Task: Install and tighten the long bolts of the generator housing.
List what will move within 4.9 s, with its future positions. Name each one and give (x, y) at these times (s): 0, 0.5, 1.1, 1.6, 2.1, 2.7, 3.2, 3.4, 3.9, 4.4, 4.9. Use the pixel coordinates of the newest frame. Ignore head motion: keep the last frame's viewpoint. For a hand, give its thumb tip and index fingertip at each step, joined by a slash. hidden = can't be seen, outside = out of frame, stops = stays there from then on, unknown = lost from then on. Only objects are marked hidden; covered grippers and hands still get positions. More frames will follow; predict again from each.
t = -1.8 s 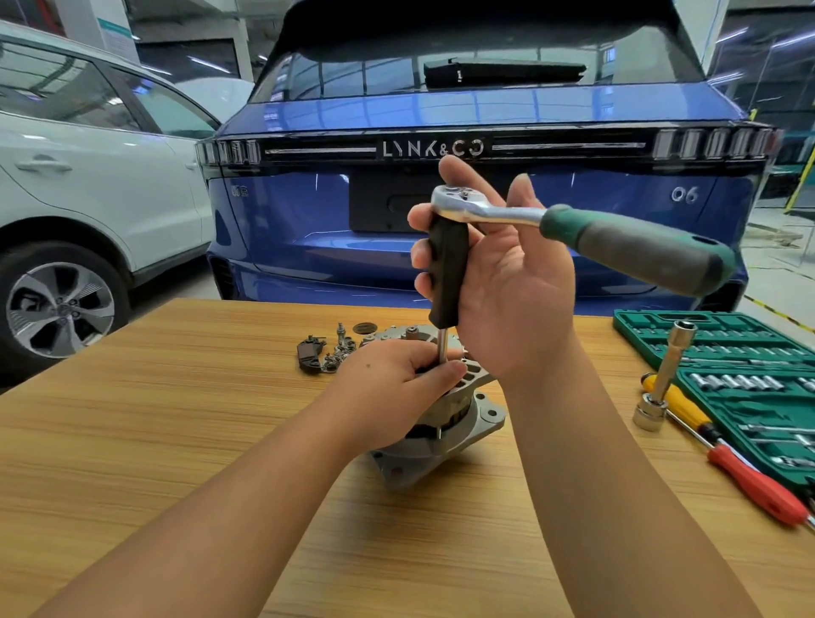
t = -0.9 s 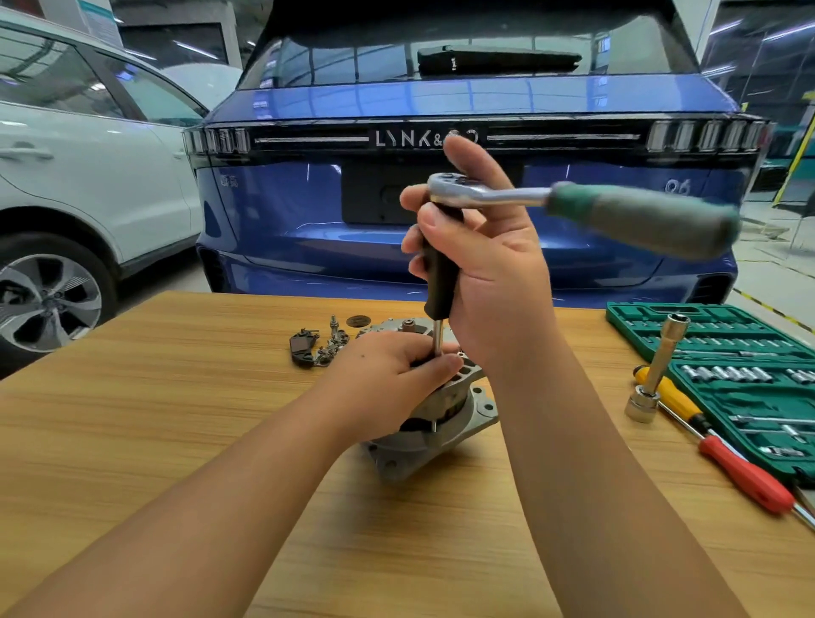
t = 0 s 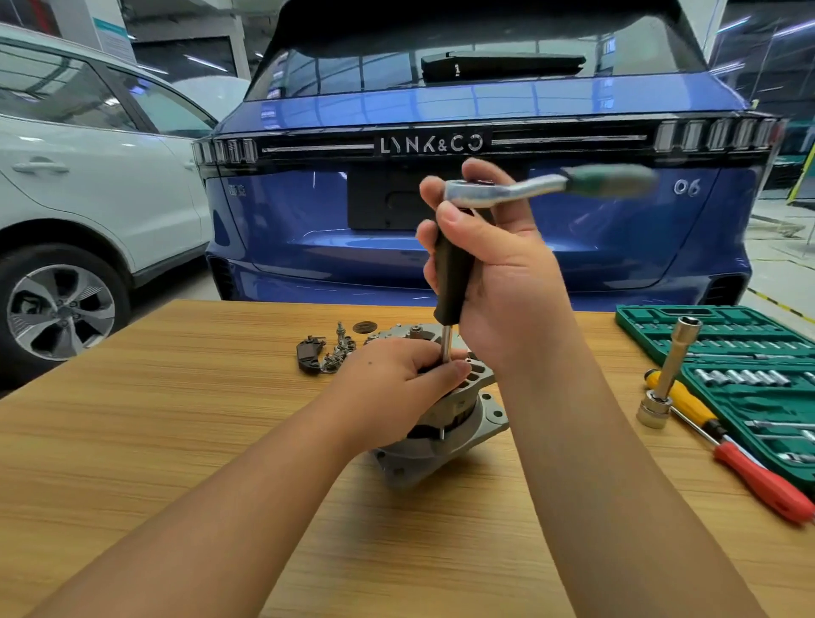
green-handled ratchet with black driver extension: (466, 196) (449, 201) (468, 194) (450, 200) (452, 200) (440, 200) (458, 198) (469, 196) (433, 199) (458, 201) (465, 199)
right hand: (429, 222)/(447, 174) (468, 188)/(423, 167) (430, 216)/(424, 187) (476, 211)/(427, 159) (415, 200)/(419, 199) (437, 229)/(421, 164) (423, 201)/(434, 187) (420, 209)/(420, 203) (417, 225)/(416, 161) (418, 204)/(424, 206) (429, 220)/(442, 158)

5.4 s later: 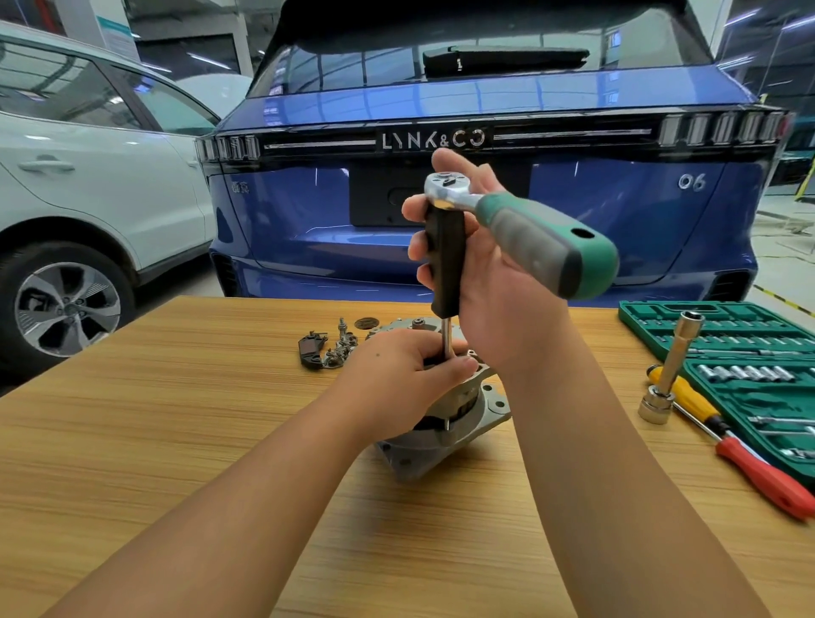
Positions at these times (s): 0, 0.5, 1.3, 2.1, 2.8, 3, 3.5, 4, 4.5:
green-handled ratchet with black driver extension: (450, 192) (476, 186) (455, 193) (451, 191) (472, 191) (474, 187) (460, 194) (480, 187) (475, 194)
right hand: (465, 172)/(426, 159) (433, 207)/(438, 175) (461, 176)/(440, 162) (438, 222)/(429, 158) (418, 196)/(425, 213) (433, 209)/(442, 175) (502, 176)/(432, 157) (437, 199)/(430, 188) (436, 196)/(442, 160)

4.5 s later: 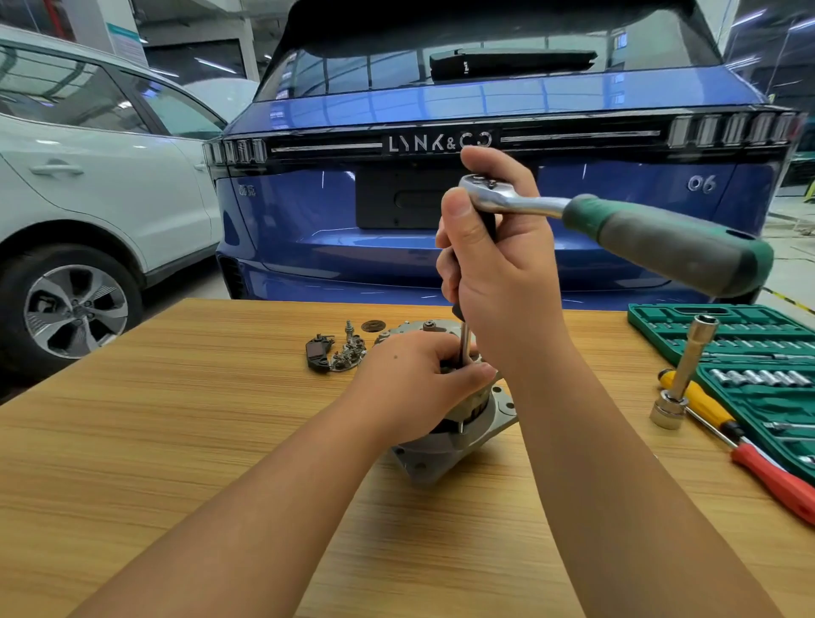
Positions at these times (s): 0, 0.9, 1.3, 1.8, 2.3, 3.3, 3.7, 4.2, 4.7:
green-handled ratchet with black driver extension: (489, 196) (448, 193) (474, 200) (476, 182) (425, 197) (474, 179) (535, 178) (532, 181) (539, 166)
silver generator housing: (447, 403) (440, 401) (438, 400) (442, 399) (434, 399) (444, 399) (443, 397) (440, 393) (450, 384)
left hand: (493, 360)/(474, 386) (456, 375)/(472, 357) (484, 403)/(471, 372) (468, 404)/(480, 354) (479, 388)/(468, 377) (487, 389)/(485, 367) (485, 371)/(480, 324) (393, 310)/(423, 353) (436, 385)/(444, 339)
right hand: (449, 198)/(456, 162) (411, 192)/(419, 164) (436, 194)/(451, 172) (438, 177)/(444, 178) (408, 195)/(416, 182) (434, 175)/(455, 162) (482, 160)/(495, 147) (479, 140)/(479, 155) (492, 117)/(473, 137)

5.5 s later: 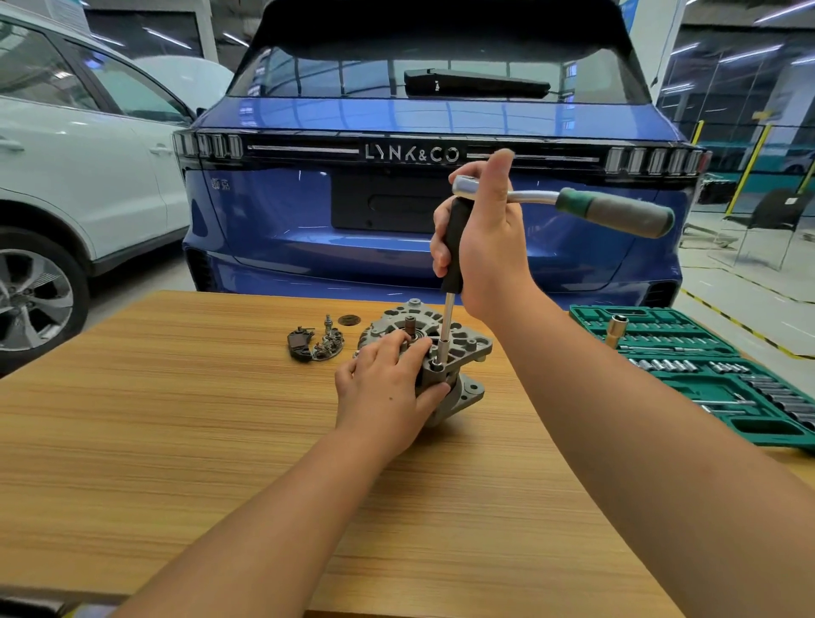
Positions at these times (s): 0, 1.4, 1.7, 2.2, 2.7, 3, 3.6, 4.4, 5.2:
green-handled ratchet with black driver extension: (471, 190) (452, 193) (422, 201) (456, 196) (471, 208) (441, 198) (477, 198) (460, 206) (474, 198)
long steel bolt: hidden (435, 400) (441, 399) (443, 398) (442, 397) (442, 397) (445, 397) (450, 396) (453, 391)
left hand: (442, 376)/(424, 330) (453, 335)/(462, 350) (454, 337)/(464, 353) (458, 335)/(467, 350) (459, 312)/(464, 325) (454, 337)/(462, 334) (471, 331)/(470, 347) stops
right hand: (498, 150)/(449, 186) (450, 179)/(427, 169) (394, 203)/(399, 187) (431, 185)/(418, 202) (448, 187)/(434, 176) (415, 200)/(410, 176) (455, 183)/(442, 185) (437, 212)/(413, 211) (486, 190)/(470, 189)

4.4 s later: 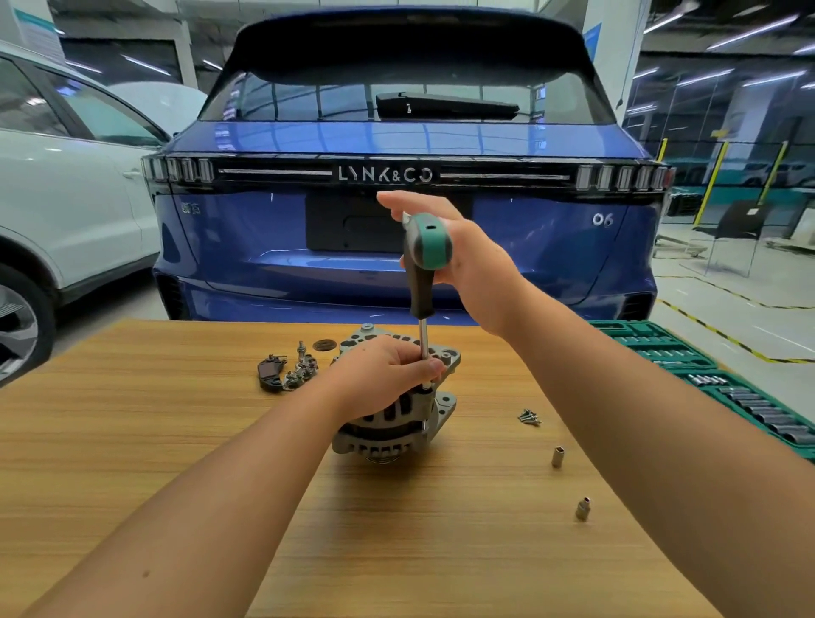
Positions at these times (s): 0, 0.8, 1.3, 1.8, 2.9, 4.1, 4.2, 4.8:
green-handled ratchet with black driver extension: (422, 229) (437, 221) (429, 225) (457, 222) (437, 226) (427, 227) (428, 227) (453, 222)
left hand: (441, 357)/(445, 372) (443, 362)/(446, 372) (443, 360)/(449, 372) (445, 362)/(442, 390) (443, 362)/(440, 388) (441, 358)/(441, 380) stops
right hand: (398, 236)/(373, 236) (447, 213)/(432, 212) (476, 212)/(416, 193) (432, 214)/(451, 201) (427, 221)/(448, 202) (468, 215)/(413, 199) (436, 214)/(412, 205) (453, 217)/(437, 217)

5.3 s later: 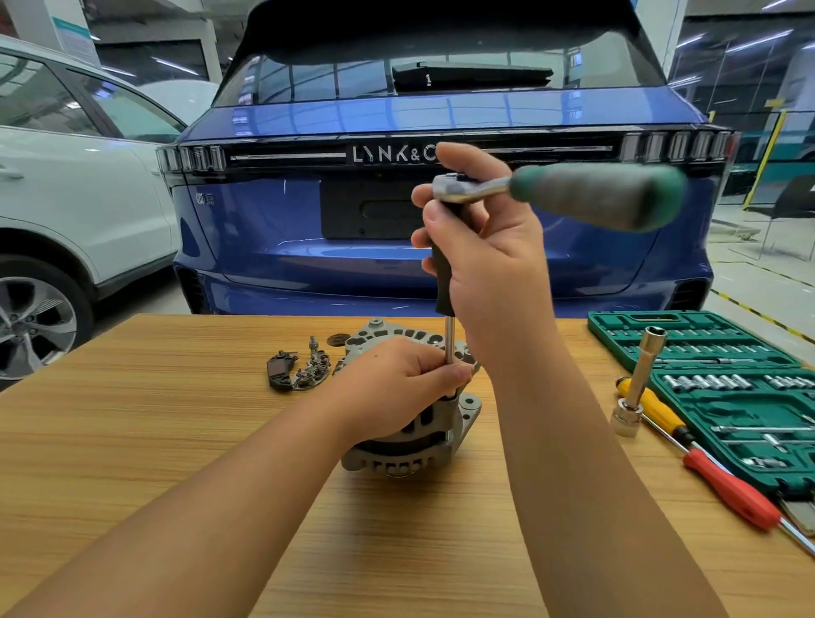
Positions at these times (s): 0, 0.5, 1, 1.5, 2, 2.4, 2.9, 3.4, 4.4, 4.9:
green-handled ratchet with black driver extension: (456, 190) (447, 197) (483, 192) (470, 191) (464, 193) (453, 194) (480, 192) (469, 192) (420, 199) (460, 193)
right hand: (430, 212)/(435, 160) (497, 199)/(432, 153) (443, 178)/(475, 171) (491, 184)/(435, 183) (450, 212)/(443, 180) (501, 179)/(440, 149) (443, 180)/(475, 170) (430, 191)/(462, 181) (431, 192)/(406, 159) (411, 176)/(452, 172)

